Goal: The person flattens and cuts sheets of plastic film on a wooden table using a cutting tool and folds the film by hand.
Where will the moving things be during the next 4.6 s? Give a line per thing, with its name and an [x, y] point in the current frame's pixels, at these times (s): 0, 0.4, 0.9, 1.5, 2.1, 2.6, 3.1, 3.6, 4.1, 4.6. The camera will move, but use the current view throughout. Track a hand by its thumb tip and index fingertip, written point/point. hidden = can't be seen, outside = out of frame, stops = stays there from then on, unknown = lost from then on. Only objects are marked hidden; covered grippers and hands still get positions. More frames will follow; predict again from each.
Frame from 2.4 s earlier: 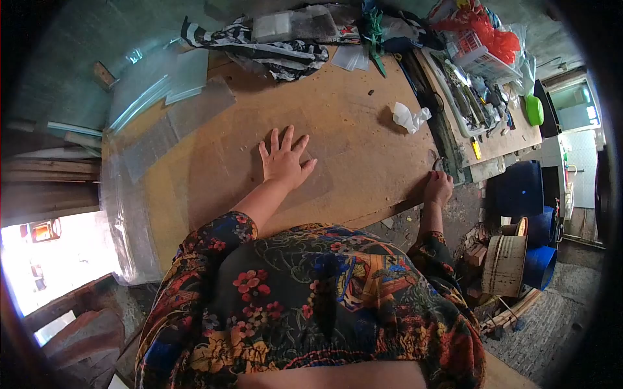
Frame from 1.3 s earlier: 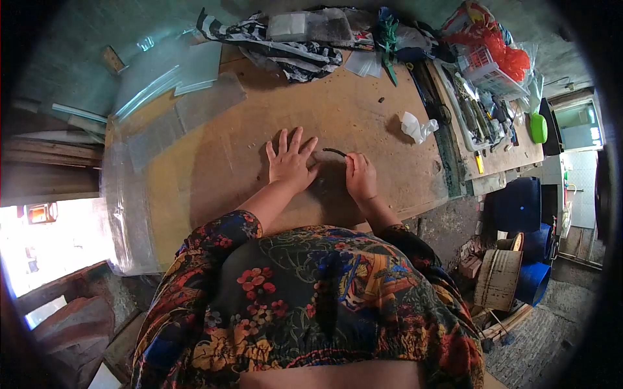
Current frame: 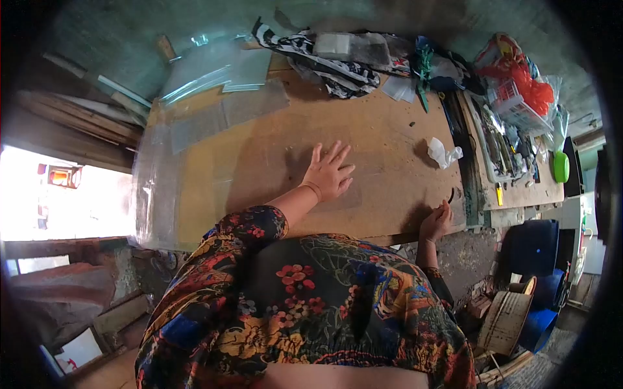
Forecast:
small dark curved cutting tool: [452, 195] [450, 195] [450, 196] [450, 195] [450, 194] [450, 194] [451, 194] [446, 179] [209, 174] [201, 180]
clear plastic film sheet: [307, 167] [293, 185] [278, 197] [269, 189] [272, 187] [269, 187] [263, 189] [249, 192] stops
left hand: [347, 180]/[351, 163] [291, 194]/[286, 175] [265, 203]/[250, 187] [215, 201]/[209, 190] [216, 194]/[209, 174] stops
right hand: [442, 206]/[444, 200] [440, 204]/[442, 198] [440, 206]/[443, 198] [440, 204]/[443, 197] [441, 203]/[443, 197] [442, 204]/[445, 197] [443, 203]/[445, 196] [437, 193]/[443, 185] [250, 175]/[240, 167] [239, 181]/[229, 175]

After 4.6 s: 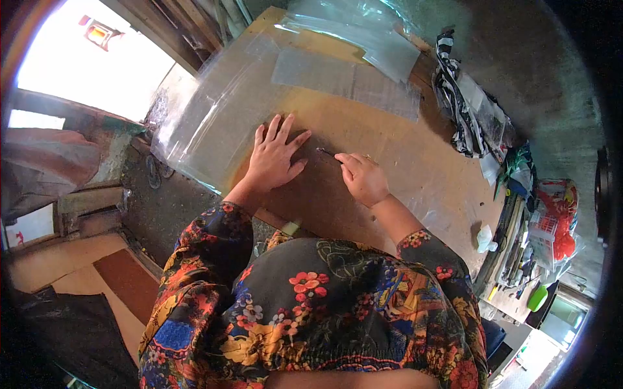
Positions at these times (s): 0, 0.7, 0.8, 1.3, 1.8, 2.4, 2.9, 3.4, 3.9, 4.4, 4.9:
small dark curved cutting tool: [329, 154] [325, 152] [325, 152] [391, 148] [479, 274] [477, 281] [479, 288] stops
clear plastic film sheet: [341, 185] [340, 184] [340, 184] [362, 188] [381, 192] [403, 213] [421, 250] [293, 124] [261, 115] [254, 121] [253, 128]
clear plastic film sheet: [386, 93] [386, 93] [386, 93] [386, 93] [386, 93] [386, 93] [386, 93] [386, 93] [386, 93] [386, 93] [358, 109]
right hand: [344, 166]/[339, 155] [341, 166]/[336, 154] [340, 166]/[334, 155] [393, 169]/[397, 156] [468, 277]/[476, 275] [468, 281]/[471, 279] [441, 242]/[457, 227] [378, 98]/[381, 98] [313, 59]/[315, 58] [335, 115]/[323, 91] [416, 134]/[410, 117]

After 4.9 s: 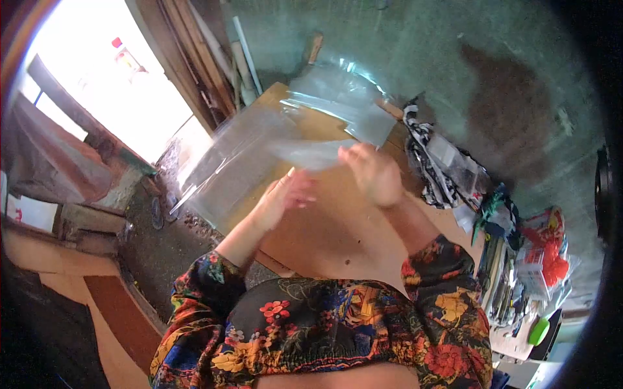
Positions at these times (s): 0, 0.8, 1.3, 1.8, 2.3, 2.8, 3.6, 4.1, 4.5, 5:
clear plastic film sheet: [316, 155] [372, 237] [388, 191] [420, 205] [374, 243] [358, 240] [343, 239] [351, 227] [353, 217] [370, 240]
left hand: [300, 177]/[302, 173] [347, 213]/[346, 212] [285, 118]/[279, 126] [391, 239]/[401, 194] [372, 209]/[373, 203] [351, 253]/[359, 240] [302, 247]/[302, 242] [336, 246]/[345, 222] [322, 236]/[332, 213] [403, 259]/[400, 256]
right hand: [349, 165]/[343, 153] [431, 225]/[433, 227] [478, 280]/[477, 281] [447, 262]/[447, 263] [420, 276]/[420, 278] [401, 281]/[414, 281] [371, 251]/[388, 238] [369, 201]/[371, 189] [402, 216]/[405, 202] [409, 280]/[417, 267]

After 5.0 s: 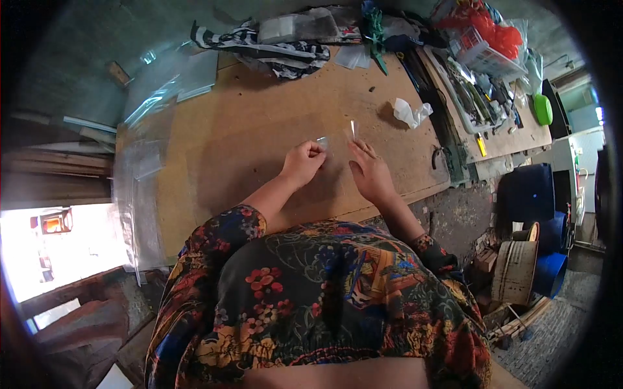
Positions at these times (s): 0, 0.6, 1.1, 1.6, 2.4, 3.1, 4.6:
small dark curved cutting tool: [435, 157] [435, 157] [435, 157] [435, 157] [435, 157] [437, 154] [378, 141]
clear plastic film sheet: [287, 160] [284, 166] [280, 161] [276, 162] [275, 163] stops
right hand: [351, 163]/[347, 145] [342, 182]/[341, 163] [342, 180]/[344, 160] [344, 180]/[344, 160] [344, 181]/[343, 163] [436, 159]/[438, 160] [381, 152]/[380, 150]

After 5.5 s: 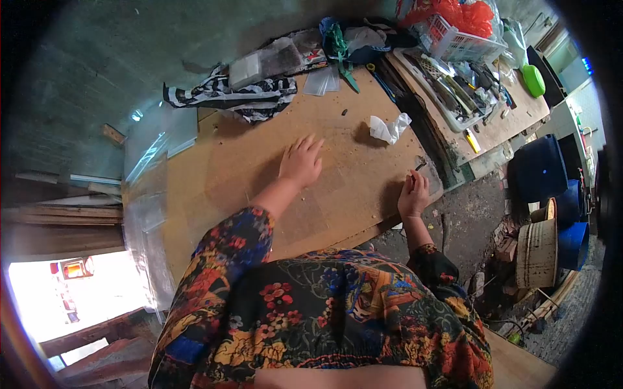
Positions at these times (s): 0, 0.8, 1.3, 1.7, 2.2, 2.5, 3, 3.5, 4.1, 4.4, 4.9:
small dark curved cutting tool: [420, 167] [417, 168] [418, 169] [417, 171] [417, 166] [414, 167] [409, 167] [206, 217] [165, 251] [167, 252] [160, 253]
clear plastic film sheet: [287, 170] [259, 218] [248, 228] [245, 230] [239, 233] [238, 233] [236, 235] [233, 236] stops
left hand: [320, 160]/[321, 142] [186, 205]/[182, 204] [200, 239]/[201, 230] [192, 242]/[181, 230] stops
right hand: [410, 177]/[412, 171] [410, 177]/[412, 170] [413, 173]/[417, 166] [413, 173]/[416, 166] [417, 172]/[421, 165] [416, 172]/[419, 164] [412, 170]/[417, 162] [249, 206]/[243, 196] [198, 230]/[193, 228] stops

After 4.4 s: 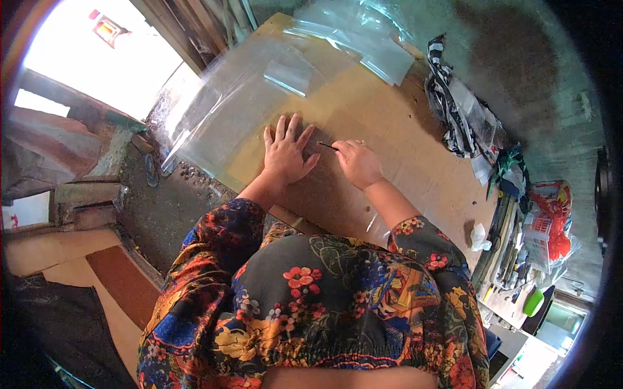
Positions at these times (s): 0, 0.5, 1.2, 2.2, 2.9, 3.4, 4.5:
small dark curved cutting tool: [328, 145] [332, 142] [472, 278] [478, 293] stops
clear plastic film sheet: [355, 191] [358, 193] [377, 201] [427, 232] [239, 33] [257, 77] [257, 111]
clear plastic film sheet: [288, 77] [288, 77] [288, 77] [288, 77] [288, 77] [297, 94] [418, 179]
left hand: [315, 154]/[311, 125] [316, 154]/[312, 125] [317, 163]/[319, 140] [396, 204]/[392, 196] [165, 25]/[165, 22] [236, 122]/[235, 117] [404, 165]/[408, 174]
right hand: [338, 152]/[336, 146] [342, 151]/[340, 143] [469, 275]/[474, 273] [431, 239]/[456, 224] outside [297, 100]/[313, 70] [414, 191]/[416, 196]

